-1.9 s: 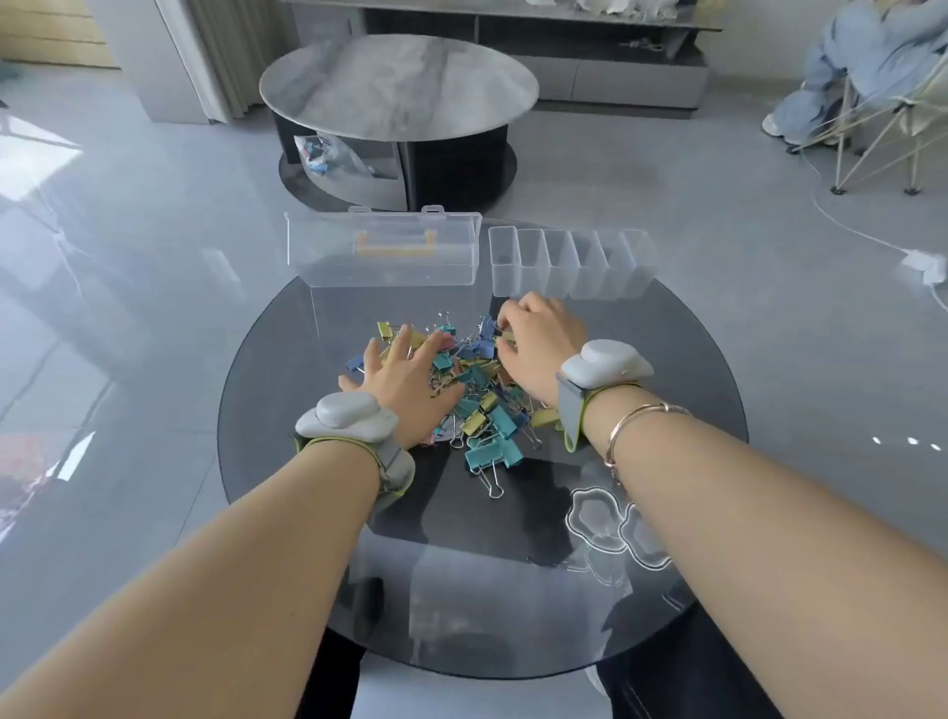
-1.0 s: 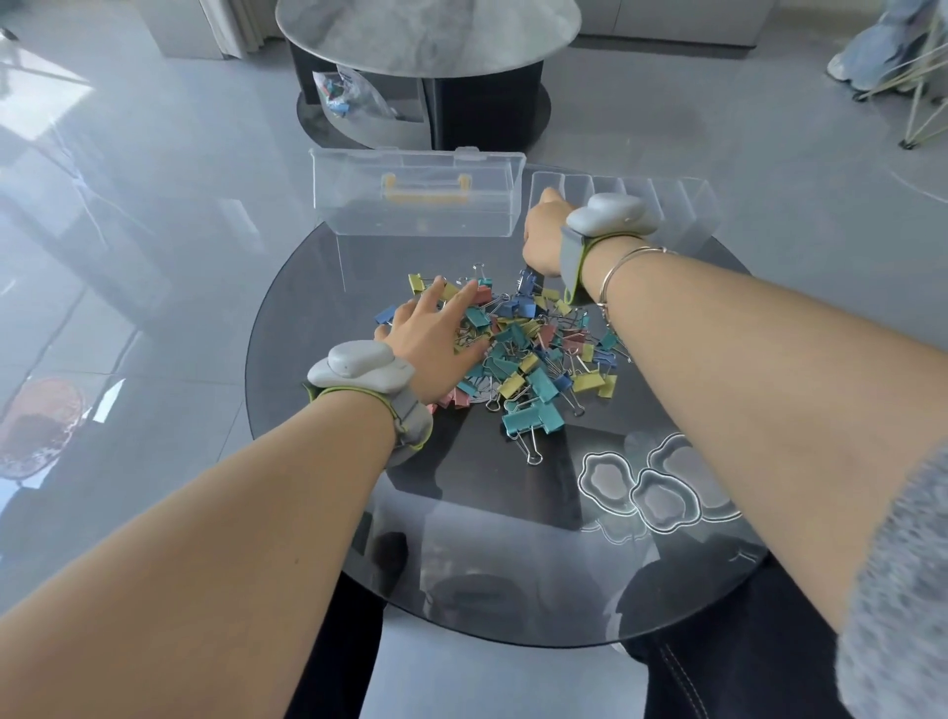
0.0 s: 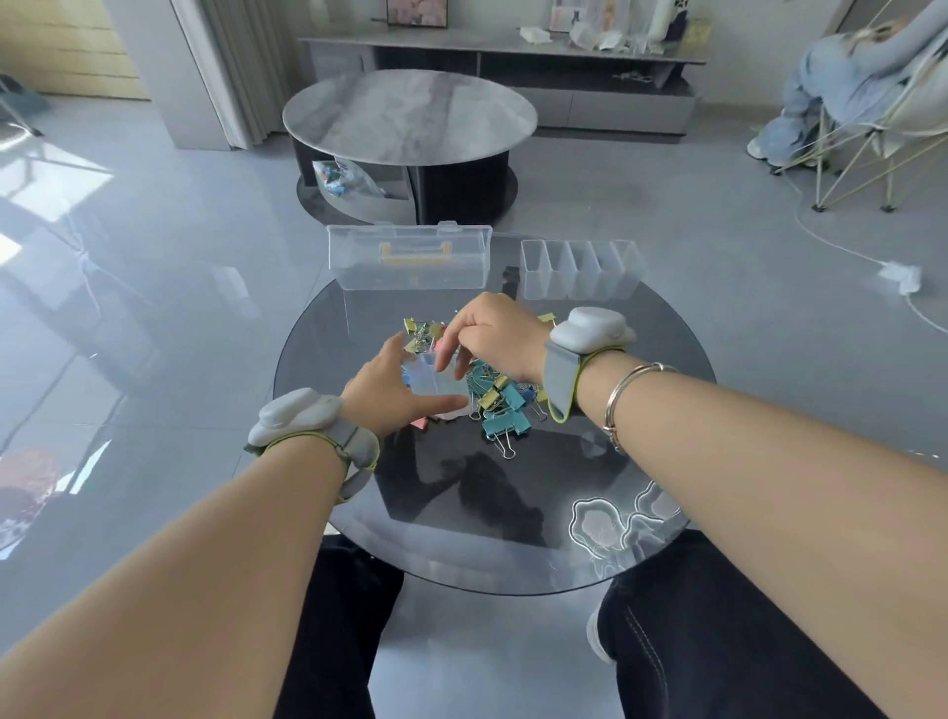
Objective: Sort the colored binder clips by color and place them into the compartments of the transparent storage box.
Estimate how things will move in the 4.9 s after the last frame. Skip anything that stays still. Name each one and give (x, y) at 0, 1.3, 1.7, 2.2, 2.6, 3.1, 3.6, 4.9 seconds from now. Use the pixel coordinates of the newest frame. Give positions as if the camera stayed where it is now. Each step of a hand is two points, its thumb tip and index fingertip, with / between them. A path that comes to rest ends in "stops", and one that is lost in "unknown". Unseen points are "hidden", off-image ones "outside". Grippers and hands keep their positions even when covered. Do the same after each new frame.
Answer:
small clear plastic bin: (437, 379) (421, 369) (429, 371) (424, 374) (421, 369) (417, 367) (420, 368) (412, 370)
yellow binder clip: hidden (468, 335) (461, 324) (438, 361) (421, 389) (419, 390) (421, 390) hidden
left hand: (468, 394)/(408, 326) (438, 412)/(415, 343) (442, 414)/(415, 347) (439, 417)/(413, 347) stops
right hand: (470, 337)/(441, 371) (469, 345)/(461, 334) (446, 339)/(453, 343) (434, 334)/(430, 354) (452, 394)/(448, 362) (438, 382)/(441, 362) (431, 333)/(435, 343) (444, 367)/(428, 342)

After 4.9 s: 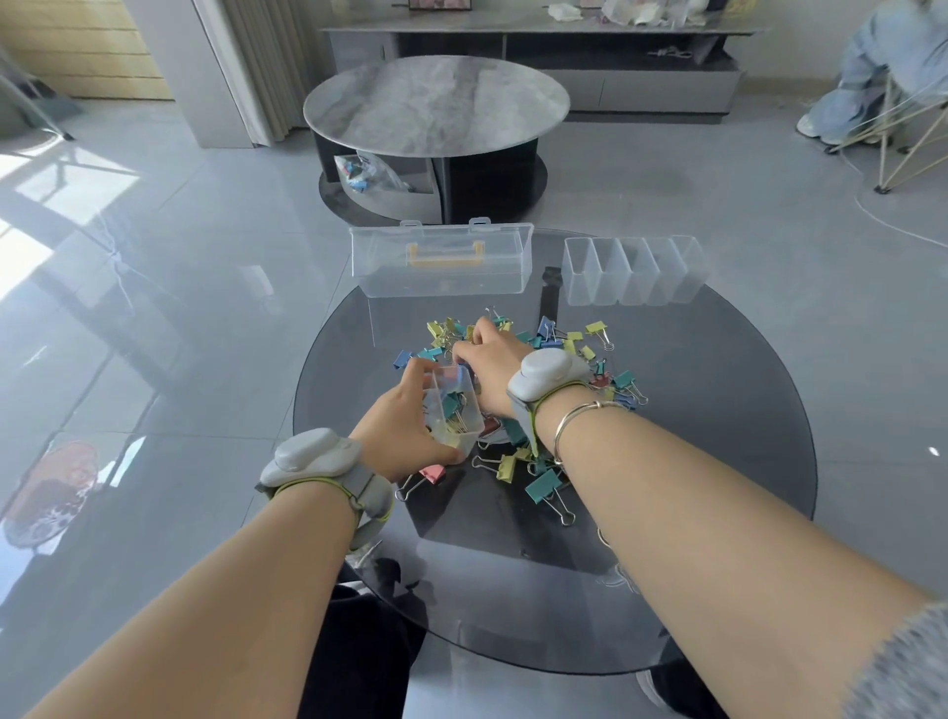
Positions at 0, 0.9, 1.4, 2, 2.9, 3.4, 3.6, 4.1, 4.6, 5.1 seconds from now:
blue binder clip: hidden hidden (507, 367) (473, 385) (476, 366) (477, 364) (477, 363) (478, 360) (465, 409) (467, 424)
pink binder clip: hidden hidden (485, 361) (451, 388) (450, 379) (451, 394) (452, 392) (452, 386) (452, 381) (453, 376)
right hand: (482, 387)/(464, 358) (503, 399)/(486, 370) (480, 382)/(495, 351) (461, 404)/(463, 382) (448, 382)/(461, 385) (459, 378)/(472, 397) (451, 374)/(467, 385) (483, 348)/(467, 331) (498, 362)/(488, 341) (487, 378)/(470, 375)

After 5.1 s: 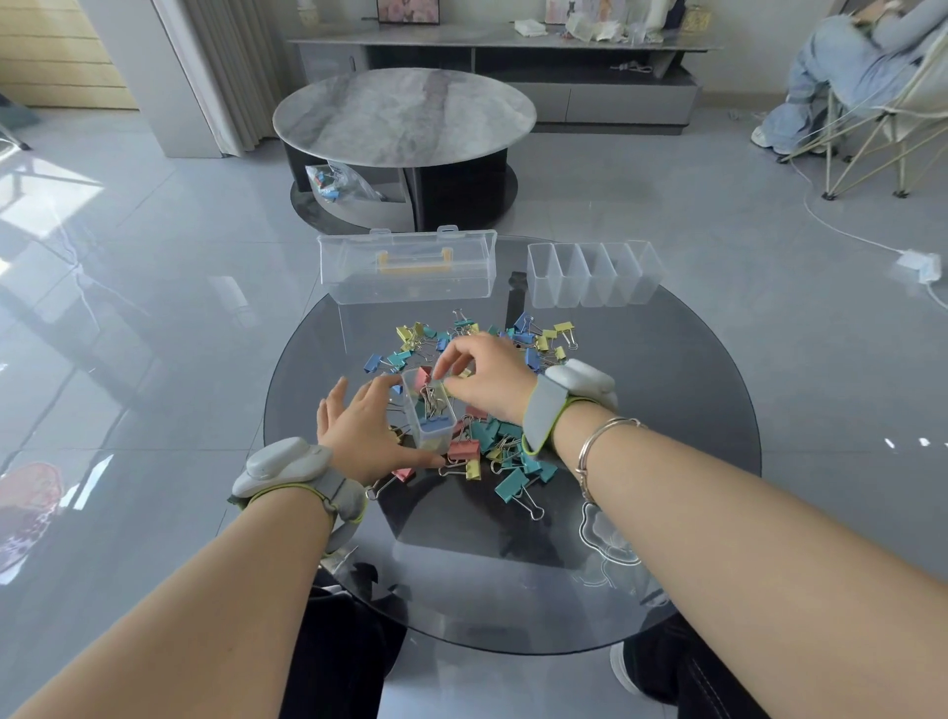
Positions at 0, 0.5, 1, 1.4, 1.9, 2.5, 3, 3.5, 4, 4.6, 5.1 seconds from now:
small clear plastic bin: (430, 411) (431, 404) (435, 402) (437, 405) (435, 404) (434, 405) (429, 400) (397, 341) (403, 309) (398, 292) (398, 297)
clear storage box with yellow handle: (409, 267) (409, 267) (409, 267) (409, 267) (409, 267) (409, 267) (409, 267) (395, 262) (414, 263) (412, 255) (430, 273)
blue binder clip: (436, 424) (435, 422) (440, 420) (446, 420) (441, 420) (440, 423) (430, 420) (397, 358) (406, 327) (403, 308) (403, 311)
pink binder clip: (421, 378) (428, 371) hidden hidden hidden hidden (433, 367) (397, 305) (404, 274) (400, 258) (397, 262)
yellow binder clip: hidden hidden (434, 366) (427, 375) (422, 376) (421, 382) (416, 372) (380, 312) (387, 281) (384, 266) (381, 270)
left hand: (448, 444)/(399, 372) (448, 434)/(417, 371) (448, 432)/(421, 373) (452, 432)/(427, 371) (452, 432)/(423, 370) (451, 428)/(423, 372) (441, 423)/(414, 366) (411, 369)/(383, 306) (418, 340)/(389, 273) (414, 317)/(383, 261) (418, 322)/(382, 263)
right hand: (452, 378)/(436, 376) (468, 386)/(453, 371) (424, 369)/(435, 360) (426, 361)/(428, 363) (443, 370)/(429, 379) (451, 364)/(422, 374) (471, 366)/(453, 347) (460, 265)/(430, 199) (473, 279)/(448, 262) (482, 283)/(459, 285) (489, 306)/(472, 317)

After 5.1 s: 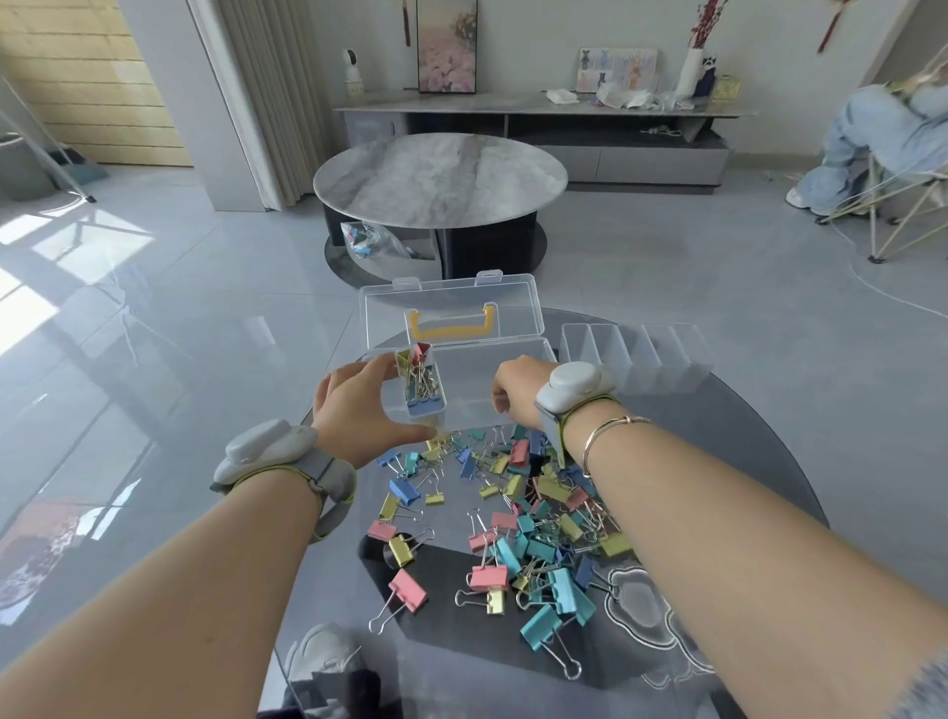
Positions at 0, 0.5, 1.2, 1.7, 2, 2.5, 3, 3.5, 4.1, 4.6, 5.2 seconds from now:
small clear plastic bin: (421, 384) (399, 375) (401, 395) (395, 396) stops
small clear plastic bin: (579, 348) (579, 348) (579, 348) (579, 348) (575, 345) (581, 344) (536, 426) (453, 519) (454, 535) (459, 530) (470, 529)
blue binder clip: (425, 406) (405, 396) hidden hidden hidden hidden (386, 430) (386, 430) (386, 430) (386, 430) hidden
pink binder clip: (421, 351) (400, 343) (404, 379) stops
yellow binder clip: (403, 360) (383, 350) hidden hidden hidden hidden hidden hidden hidden hidden hidden
left hand: (440, 419)/(405, 350) (417, 411)/(381, 346) (427, 404)/(397, 352) (463, 381)/(453, 341) (530, 408)/(500, 355) (529, 408)/(496, 353) (537, 502)/(459, 388) (483, 592)/(435, 483) (462, 610)/(443, 496) (475, 601)/(443, 499) (481, 594)/(453, 490)
right hand: (520, 398)/(500, 407) (535, 413)/(519, 421) (534, 416)/(523, 424) (560, 347)/(560, 346) (589, 375)/(576, 347) (598, 357)/(583, 333) (553, 426)/(548, 427) (530, 514)/(515, 502) (533, 541)/(508, 485) (542, 512)/(527, 473) (559, 517)/(545, 506)

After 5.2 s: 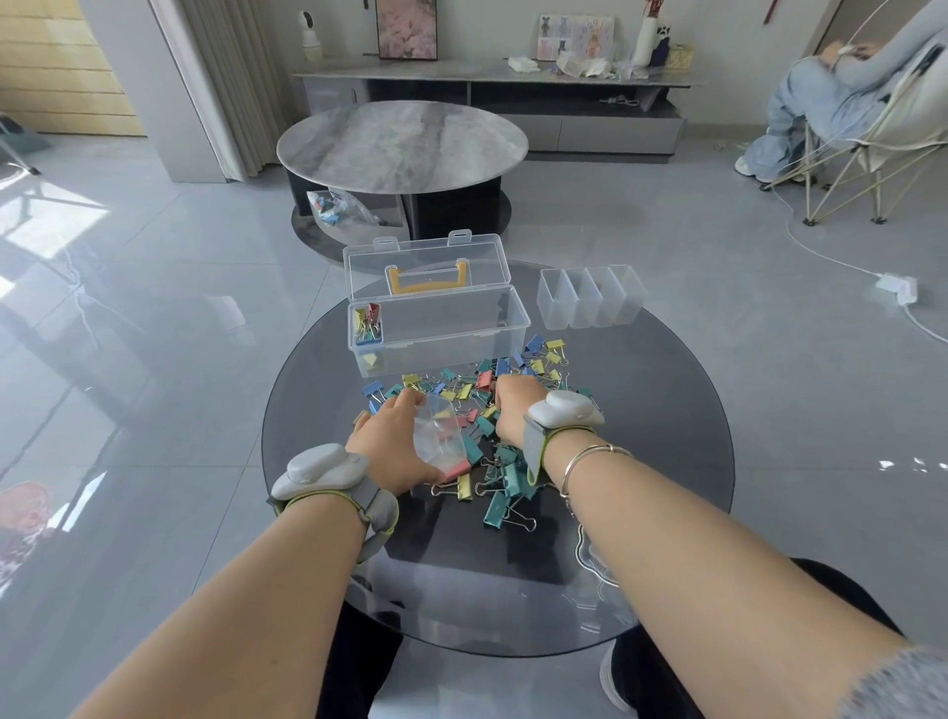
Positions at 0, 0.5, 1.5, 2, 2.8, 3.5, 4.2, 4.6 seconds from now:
pink binder clip: hidden hidden hidden hidden hidden (462, 441) (477, 425) (461, 395)
right hand: (511, 416)/(500, 411) (460, 397)/(450, 387) (492, 417)/(477, 400) (434, 385)/(440, 385) (455, 472)/(451, 409) (467, 453)/(470, 407) (476, 430)/(486, 404) (456, 410)/(462, 398)

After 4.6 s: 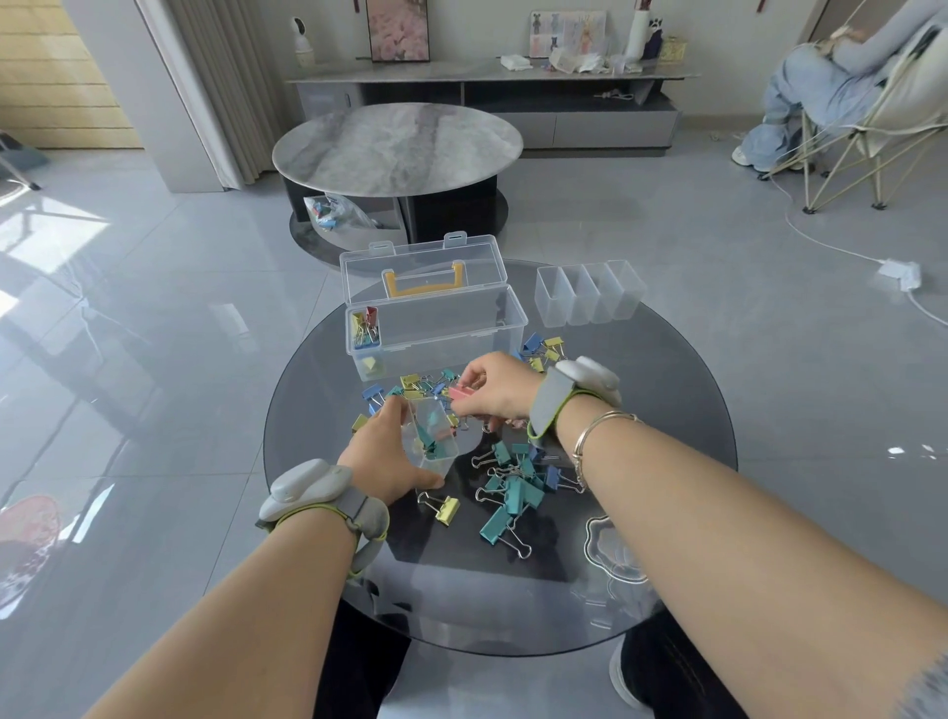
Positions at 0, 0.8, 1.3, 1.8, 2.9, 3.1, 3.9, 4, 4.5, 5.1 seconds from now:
small clear plastic bin: (430, 437) (430, 437) (429, 439) (429, 440) (418, 422) stops
pink binder clip: (459, 394) (445, 425) (443, 438) (421, 437) hidden hidden hidden hidden hidden hidden
teal binder clip: hidden (430, 419) (431, 429) (433, 438) (421, 422) (420, 423) hidden hidden hidden hidden
blue binder clip: hidden hidden hidden hidden hidden (442, 364) (432, 375) (435, 390) hidden hidden
left hand: (447, 479)/(412, 413) (449, 476)/(412, 411) (449, 475)/(413, 411) (447, 477)/(413, 407) (436, 459)/(407, 395) stops
right hand: (455, 410)/(461, 398) (450, 415)/(443, 412) (452, 407)/(445, 405) (440, 410)/(431, 418) (458, 404)/(446, 398) (444, 376)/(444, 366) (433, 383)/(424, 380) (432, 382)/(430, 386) (420, 393)/(407, 392) (433, 393)/(421, 395)

